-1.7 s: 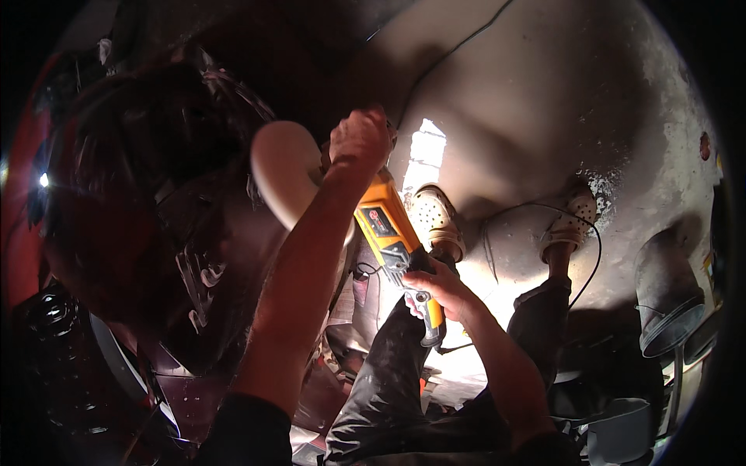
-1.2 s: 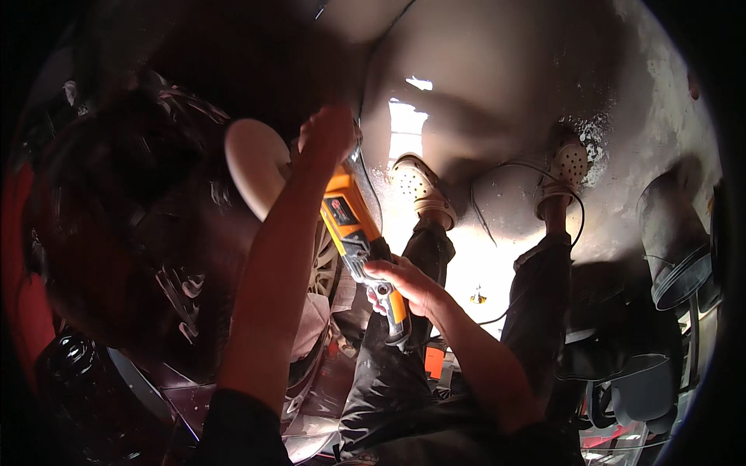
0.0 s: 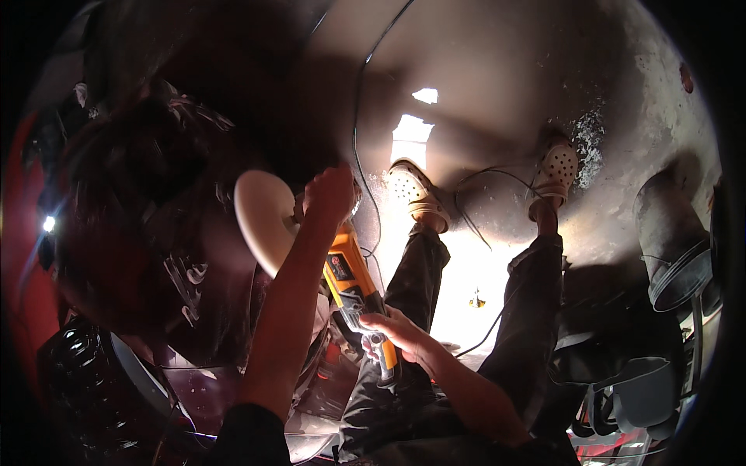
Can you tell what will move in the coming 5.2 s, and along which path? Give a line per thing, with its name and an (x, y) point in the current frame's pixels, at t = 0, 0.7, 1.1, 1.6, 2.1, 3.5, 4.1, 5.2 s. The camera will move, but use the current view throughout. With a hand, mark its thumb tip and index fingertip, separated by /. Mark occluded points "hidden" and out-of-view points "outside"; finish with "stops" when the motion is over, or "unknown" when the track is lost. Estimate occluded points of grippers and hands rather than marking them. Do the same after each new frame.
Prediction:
yellow rotary polisher with round pad: (343, 250) (319, 232) (339, 277) (327, 246) (311, 212) (325, 298) (311, 258) (351, 292)
left hand: (356, 189)/(342, 181) (326, 159)/(301, 151) (339, 202)/(316, 196) (331, 166)/(307, 162) (315, 131)/(291, 129) (310, 233)/(284, 229) (301, 175)/(276, 174) (344, 233)/(322, 228)
right hand: (360, 321)/(361, 322) (354, 315)/(363, 301) (370, 348)/(378, 333) (364, 326)/(368, 315) (356, 298)/(361, 288) (378, 372)/(386, 344) (362, 338)/(369, 315) (389, 358)/(393, 337)

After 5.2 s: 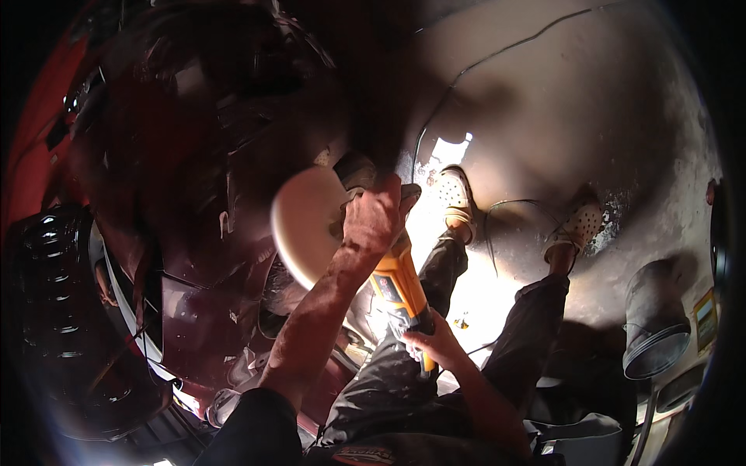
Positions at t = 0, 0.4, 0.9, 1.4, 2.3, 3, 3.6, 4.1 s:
yellow rotary polisher with round pad: (393, 261) (396, 264) (360, 343) (354, 339) (367, 305) (367, 325) (359, 338) (315, 365)
left hand: (411, 202)/(393, 191) (411, 207)/(392, 196) (355, 296)/(333, 284) (336, 299)/(309, 286) (371, 238)/(345, 223) (342, 268)/(313, 257) (323, 308)/(283, 289) (232, 351)/(182, 330)
right hand: (402, 337)/(409, 319) (407, 338)/(416, 322) (390, 399)/(405, 363) (384, 396)/(400, 357) (396, 371)/(406, 337) (398, 379)/(416, 334) (397, 385)/(420, 331) (376, 404)/(405, 336)

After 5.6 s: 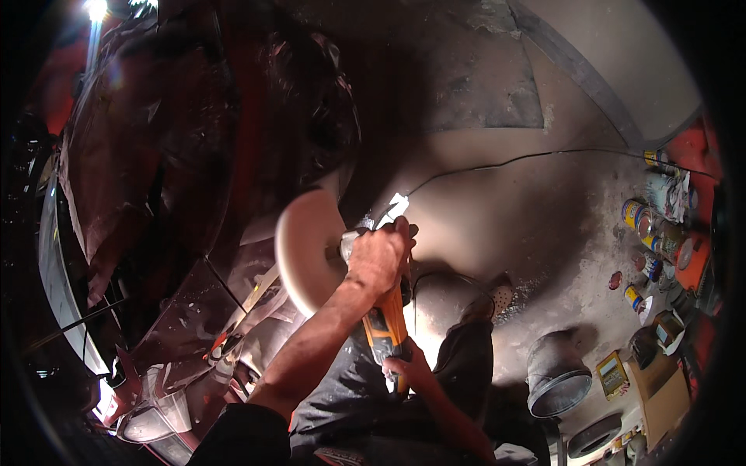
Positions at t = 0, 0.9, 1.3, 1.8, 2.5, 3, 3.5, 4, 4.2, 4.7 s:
yellow rotary polisher with round pad: (384, 303) (410, 230) (419, 178) (397, 97) (413, 196) (416, 143) (412, 128) (418, 147) (405, 104) (395, 91)
left hand: (411, 244)/(394, 234) (419, 195)/(406, 188) (426, 152)/(412, 145) (402, 78)/(392, 70) (414, 173)/(406, 170) (421, 113)/(407, 110) (420, 98)/(406, 94) (423, 120)/(409, 116) (410, 80)/(394, 79) (396, 66)/(385, 60)
right hand: (383, 362)/(387, 344) (432, 277)/(430, 288) (445, 217)/(441, 230) (426, 126)/(417, 149) (444, 221)/(436, 246) (443, 179)/(439, 193) (439, 164)/(437, 180) (449, 177)/(447, 194) (437, 127)/(435, 149) (426, 117)/(417, 138)

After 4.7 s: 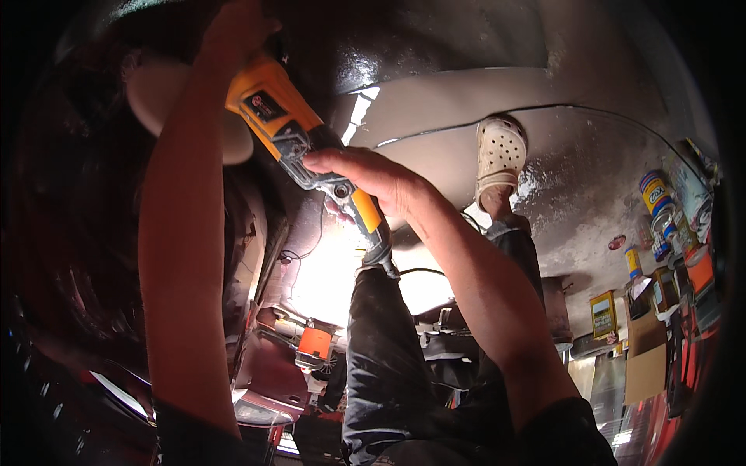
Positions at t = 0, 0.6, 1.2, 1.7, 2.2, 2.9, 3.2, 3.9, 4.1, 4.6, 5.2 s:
yellow rotary polisher with round pad: (262, 90) (345, 237) (279, 201) (244, 178) (256, 217) (260, 215) (242, 181) (239, 205) (234, 193) (178, 176) (293, 328)
left hand: (269, 19)/(251, 15) (357, 176)/(344, 166) (295, 104)/(271, 95) (263, 75)/(236, 69) (275, 113)/(247, 105) (282, 122)/(264, 117) (261, 87)/(241, 83) (226, 93)/(200, 96) (214, 86)/(190, 90) (147, 60)/(125, 76) (244, 246)/(207, 249)
right hand: (305, 166)/(311, 181) (371, 303)/(375, 310) (318, 296)/(322, 282) (286, 286)/(294, 272) (302, 316)/(308, 304) (303, 313)/(305, 309) (285, 284)/(292, 284) (318, 312)/(324, 279) (318, 304)/(323, 269) (291, 296)/(299, 248) (368, 390)/(367, 351)

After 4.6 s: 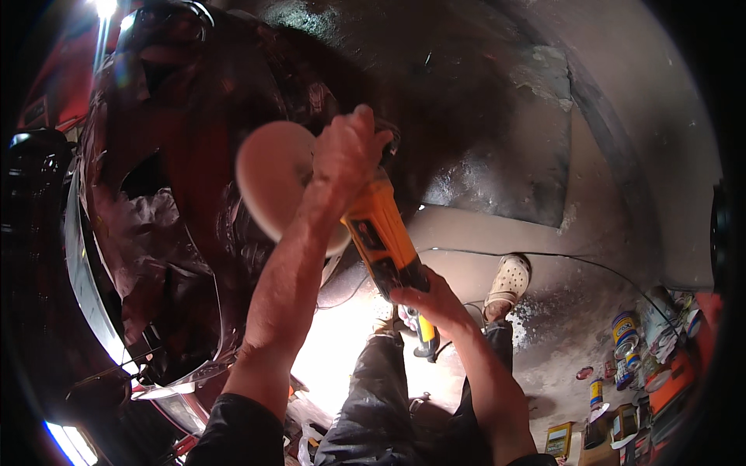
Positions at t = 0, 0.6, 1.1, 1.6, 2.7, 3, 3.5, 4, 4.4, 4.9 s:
yellow rotary polisher with round pad: (368, 205) (372, 321) (371, 276) (359, 348) (372, 223) (382, 207) (389, 223) (384, 216) (377, 214) (371, 251)
left hand: (386, 136)/(364, 128) (388, 259)/(366, 249) (398, 213)/(377, 202) (379, 279)/(368, 275) (399, 165)/(382, 153) (402, 151)/(387, 142) (407, 165)/(394, 159) (398, 147)/(378, 141) (381, 139)/(359, 132) (375, 171)/(348, 165)
right hand: (392, 297)/(396, 278) (386, 391)/(393, 366) (387, 355)/(390, 337) (371, 409)/(363, 402) (384, 297)/(380, 299) (398, 278)/(397, 280) (405, 292)/(406, 292) (411, 300)/(414, 284) (414, 307)/(425, 289) (405, 343)/(417, 316)

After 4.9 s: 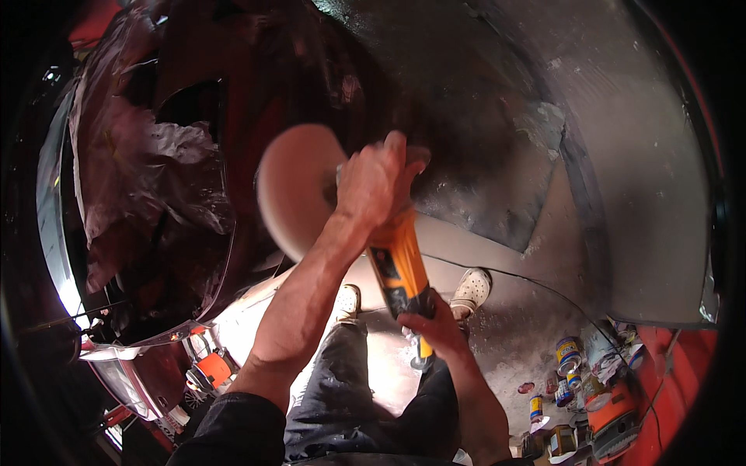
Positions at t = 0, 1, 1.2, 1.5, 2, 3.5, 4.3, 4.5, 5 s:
yellow rotary polisher with round pad: (390, 232) (386, 217) (375, 298) (373, 290) (388, 158) (381, 311) (363, 331) (353, 350) (360, 261)
left hand: (417, 166)/(395, 156) (415, 145)/(394, 136) (395, 240)/(371, 234) (377, 230)/(347, 219) (387, 64)/(356, 69) (373, 258)/(348, 245) (387, 276)/(366, 266) (377, 299)/(358, 290) (385, 193)/(354, 186)
right hand: (399, 320)/(408, 298) (397, 310)/(406, 292) (387, 375)/(403, 351) (399, 373)/(427, 334) (429, 265)/(453, 233) (408, 386)/(435, 343) (365, 397)/(380, 373) (361, 412)/(373, 385) (373, 353)/(393, 316)

